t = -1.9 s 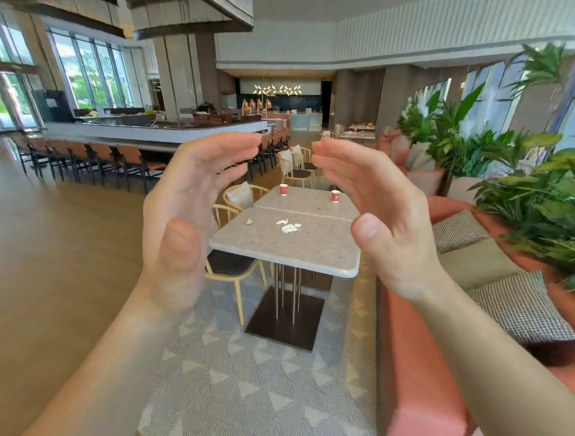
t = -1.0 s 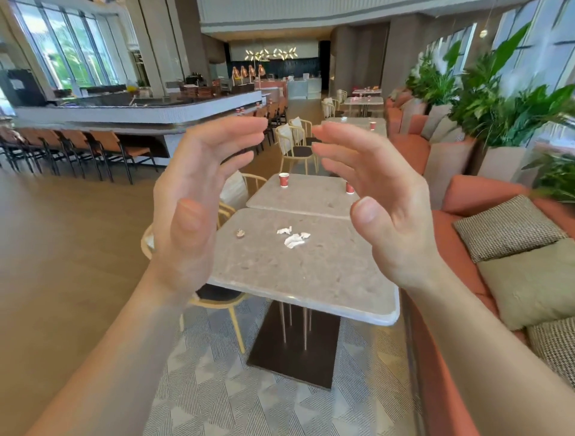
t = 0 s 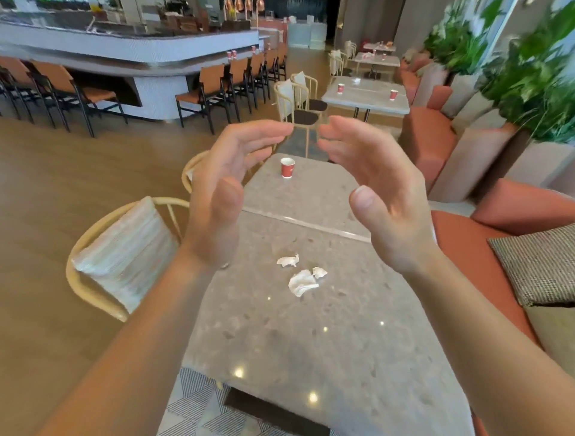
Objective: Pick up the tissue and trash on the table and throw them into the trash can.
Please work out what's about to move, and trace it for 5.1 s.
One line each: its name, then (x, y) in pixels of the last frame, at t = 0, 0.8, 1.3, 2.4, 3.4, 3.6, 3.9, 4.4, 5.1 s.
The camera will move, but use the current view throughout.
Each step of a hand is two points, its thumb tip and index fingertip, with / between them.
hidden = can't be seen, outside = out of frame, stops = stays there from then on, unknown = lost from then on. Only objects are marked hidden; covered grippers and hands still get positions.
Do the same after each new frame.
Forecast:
crumpled white tissues: (302, 278) (302, 278) (302, 275) (311, 246) (287, 206) (289, 213) (294, 229) (403, 403) hidden
crumpled colorful wrapper: (222, 262) (222, 262) (222, 262) (222, 262) (243, 209) (244, 195) (253, 226) (290, 358) hidden
left hand: (239, 152)/(284, 124) (291, 234)/(302, 237) (291, 247)/(303, 261) (286, 239)/(298, 247) (241, 197)/(249, 208) (249, 182)/(257, 197) (227, 202)/(230, 233) (311, 286)/(311, 338) unknown
right hand: (345, 173)/(331, 130) (306, 251)/(315, 241) (299, 270)/(314, 259) (304, 232)/(300, 250) (275, 194)/(276, 208) (292, 185)/(282, 204) (282, 215)/(276, 216) (383, 346)/(365, 385) unknown

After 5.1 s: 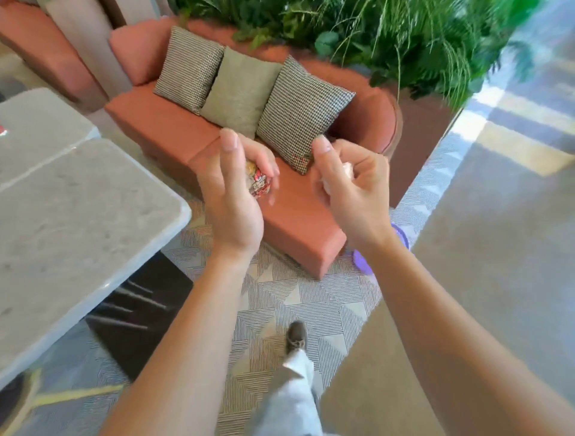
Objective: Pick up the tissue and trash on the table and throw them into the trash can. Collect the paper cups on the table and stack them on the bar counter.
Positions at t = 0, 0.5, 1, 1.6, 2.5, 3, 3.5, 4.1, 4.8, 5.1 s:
crumpled white tissues: (347, 171) (482, 97) (531, 81) (444, 173) (388, 247) (388, 247) hidden hidden hidden hidden
crumpled colorful wrapper: (257, 182) (422, 106) (527, 74) (445, 174) (388, 227) (447, 199) hidden hidden hidden hidden
left hand: (228, 129)/(272, 172) (390, 87)/(416, 114) (474, 67)/(482, 86) (420, 169)/(435, 178) (376, 218)/(385, 225) (402, 174)/(397, 173) (247, 328)/(193, 269) unknown
right hand: (318, 142)/(322, 188) (453, 81)/(454, 99) (505, 63)/(517, 88) (428, 169)/(437, 178) (386, 212)/(381, 214) (418, 164)/(407, 163) (283, 213)/(237, 194) outside unknown

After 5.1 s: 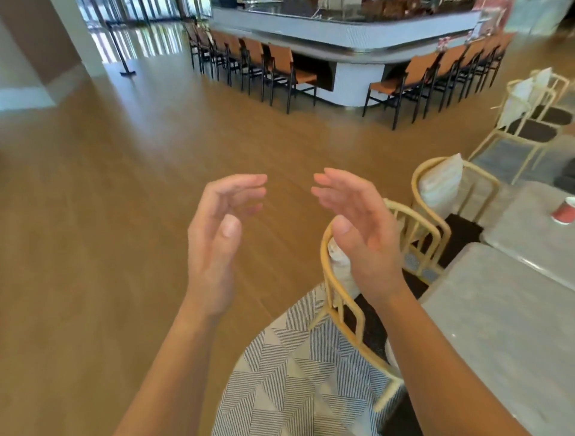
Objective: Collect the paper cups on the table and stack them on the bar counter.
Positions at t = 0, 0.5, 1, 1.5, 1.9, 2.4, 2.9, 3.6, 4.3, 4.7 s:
left hand: (231, 198)/(254, 171) (229, 70)/(241, 72) (259, 48)/(270, 52) (285, 24)/(299, 29) (337, 18)/(349, 23) (395, 21)/(405, 28) (442, 13)/(454, 19) (524, 13)/(535, 20) outside outside
right hand: (334, 203)/(328, 172) (281, 84)/(284, 81) (291, 61)/(299, 62) (309, 34)/(322, 38) (356, 28)/(367, 32) (410, 32)/(422, 37) (454, 19)/(465, 23) (534, 24)/(546, 29) outside outside

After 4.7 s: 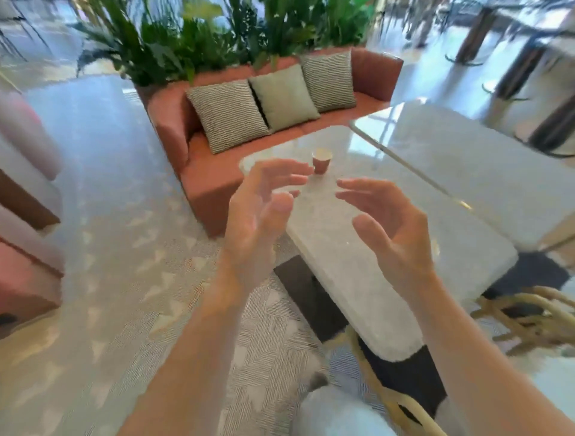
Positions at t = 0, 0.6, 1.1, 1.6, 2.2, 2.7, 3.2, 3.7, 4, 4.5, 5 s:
red paper cup: (435, 249) (435, 249) (435, 249) (423, 250) (421, 157) (359, 139) (352, 156) (405, 175) (478, 381) hidden hidden
red paper cup: (321, 162) (321, 162) (321, 162) (321, 162) (321, 162) (321, 162) (325, 162) (374, 141) (460, 243) hidden hidden
left hand: (293, 173)/(301, 163) (433, 125)/(433, 133) (438, 181)/(443, 188) (429, 187)/(432, 194) (407, 104)/(405, 118) (335, 130)/(332, 126) (331, 168)/(327, 147) (380, 154)/(384, 136) (458, 279)/(494, 248) unknown
right hand: (359, 198)/(350, 179) (453, 145)/(455, 143) (442, 218)/(466, 221) (399, 248)/(435, 242) (396, 155)/(428, 144) (342, 132)/(365, 128) (336, 148)/(358, 146) (382, 150)/(421, 157) (441, 306)/(536, 365) unknown

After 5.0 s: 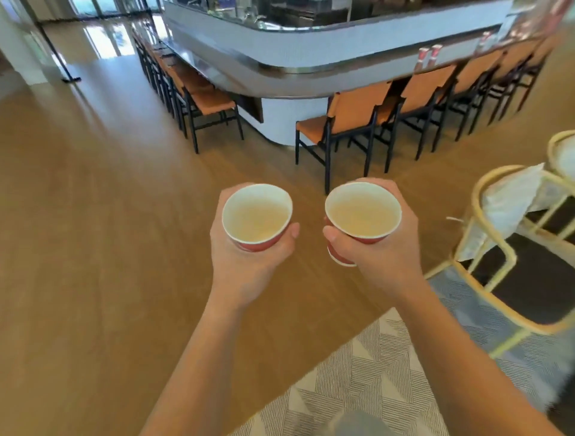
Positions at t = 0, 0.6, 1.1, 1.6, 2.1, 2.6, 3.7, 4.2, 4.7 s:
red paper cup: (361, 220) (451, 89) (447, 55) (484, 34) (549, 12) (562, 9) outside outside outside
red paper cup: (257, 218) (391, 82) (405, 53) (449, 31) (514, 3) (530, 7) outside outside outside
left hand: (297, 227)/(260, 189) (412, 90)/(396, 66) (420, 56)/(409, 41) (460, 36)/(455, 21) (524, 8)/outside (540, 8)/outside outside outside outside
right hand: (327, 229)/(355, 184) (432, 91)/(446, 76) (433, 54)/(445, 45) (473, 33)/(487, 25) (537, 11)/(553, 3) (550, 8)/(564, 1) outside outside outside

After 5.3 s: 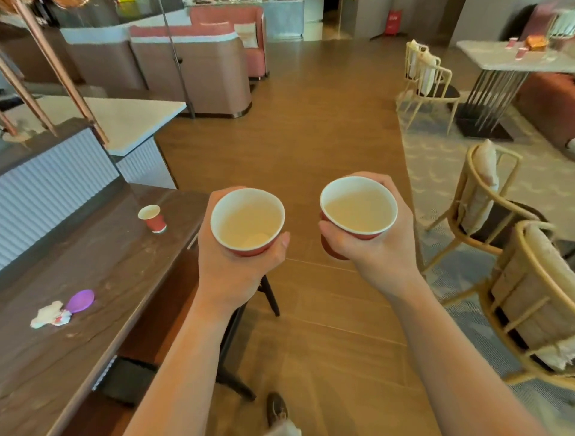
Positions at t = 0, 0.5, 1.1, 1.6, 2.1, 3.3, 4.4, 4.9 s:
red paper cup: (357, 214) (314, 81) (326, 47) (285, 41) (248, 23) (158, 8) (96, 14) (61, 9)
red paper cup: (248, 222) (256, 86) (295, 43) (261, 42) (228, 24) (144, 15) (83, 17) (48, 12)
left hand: (289, 235)/(254, 191) (281, 95)/(258, 70) (306, 46)/(295, 33) (271, 43)/(259, 35) (237, 25)/(226, 17) (151, 16)/(140, 11) (90, 17)/(80, 15) (54, 12)/(45, 9)
right hand: (322, 223)/(347, 181) (297, 86)/(309, 69) (318, 47)/(322, 40) (279, 41)/(279, 35) (243, 23)/(243, 19) (155, 9)/(153, 4) (93, 15)/(91, 11) (58, 10)/(57, 6)

